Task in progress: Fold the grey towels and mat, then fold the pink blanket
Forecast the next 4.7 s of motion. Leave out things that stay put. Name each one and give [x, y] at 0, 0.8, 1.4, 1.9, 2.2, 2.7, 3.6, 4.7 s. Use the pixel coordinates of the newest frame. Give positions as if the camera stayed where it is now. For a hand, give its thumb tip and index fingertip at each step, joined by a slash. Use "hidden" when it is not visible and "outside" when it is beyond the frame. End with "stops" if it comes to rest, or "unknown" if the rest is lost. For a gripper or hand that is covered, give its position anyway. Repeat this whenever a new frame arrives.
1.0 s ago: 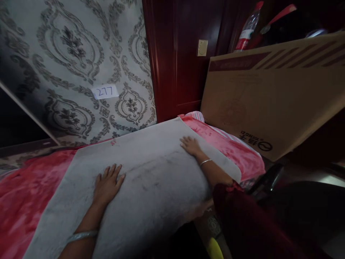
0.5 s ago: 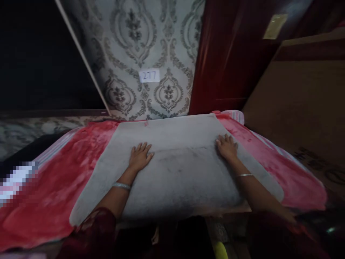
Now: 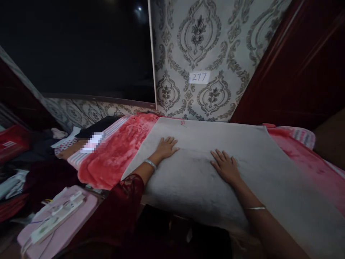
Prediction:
left hand: [179, 149]/[178, 141] [170, 139]/[167, 134] [156, 127]/[159, 126] [135, 128]/[143, 125] [135, 128]/[143, 126] [136, 129]/[142, 126] [158, 136]/[157, 132] [156, 146]/[156, 139]
right hand: [212, 161]/[211, 152] [212, 161]/[210, 152] [170, 150]/[167, 143] [162, 150]/[157, 143] [160, 134]/[157, 130] [158, 127]/[158, 123] [161, 127]/[160, 124] [202, 166]/[202, 155]

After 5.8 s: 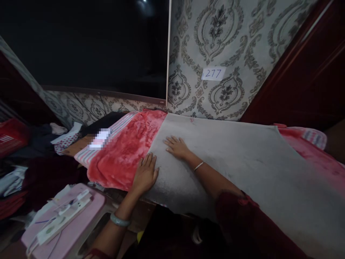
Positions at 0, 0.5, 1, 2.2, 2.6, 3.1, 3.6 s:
grey towel: [224, 162] [224, 162] [224, 162] [208, 159] [206, 158] [209, 158] [211, 157]
left hand: [157, 168]/[156, 158] [156, 167]/[155, 157] [183, 144]/[181, 137] [180, 142]/[174, 134] [181, 142]/[174, 135] [182, 142]/[175, 135] [183, 142]/[176, 135]
right hand: [165, 150]/[162, 142] [201, 149]/[200, 142] [227, 154]/[225, 146] [305, 158]/[309, 163] [310, 160]/[312, 165] [322, 176]/[324, 180] outside

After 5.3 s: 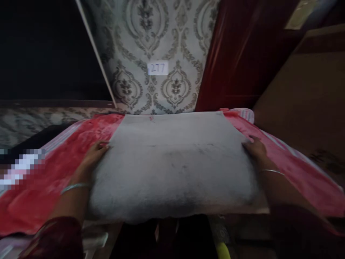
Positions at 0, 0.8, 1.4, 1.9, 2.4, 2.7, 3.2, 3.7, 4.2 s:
left hand: [112, 146]/[110, 143] [113, 148]/[114, 144] [112, 150]/[116, 148] [106, 147]/[106, 146] [106, 147]/[106, 146] [107, 145]/[106, 146] [107, 147]/[107, 147] [123, 150]/[124, 144] [129, 148]/[129, 150]

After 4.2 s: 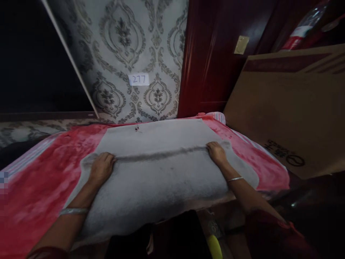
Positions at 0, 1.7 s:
grey towel: [164, 157] [158, 161]
left hand: [114, 159]/[114, 161] [92, 156]/[94, 149]
right hand: [207, 147]/[204, 147] [208, 145]/[209, 140]

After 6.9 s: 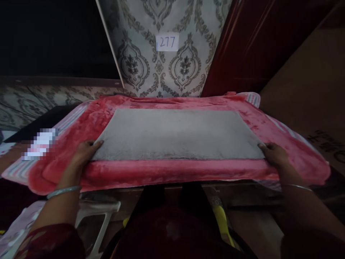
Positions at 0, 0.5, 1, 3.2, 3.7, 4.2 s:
left hand: [105, 141]/[102, 147] [126, 133]/[120, 124] [158, 140]/[156, 129] [123, 115]/[119, 112] [144, 132]/[143, 124] [144, 134]/[143, 127]

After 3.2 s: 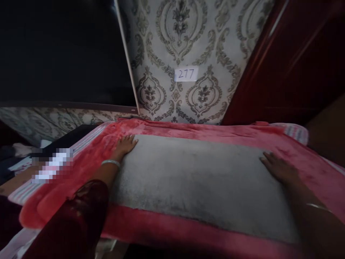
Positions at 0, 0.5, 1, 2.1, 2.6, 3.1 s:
left hand: [136, 140]/[133, 136] [153, 164]/[154, 152] [153, 168]/[153, 156] [176, 210]/[181, 204] [172, 207]/[175, 206] [159, 213]/[166, 207]
right hand: [262, 156]/[264, 153] [256, 171]/[259, 161] [282, 185]/[286, 175] [199, 215]/[194, 201] [205, 217]/[197, 205] [220, 227]/[213, 220]

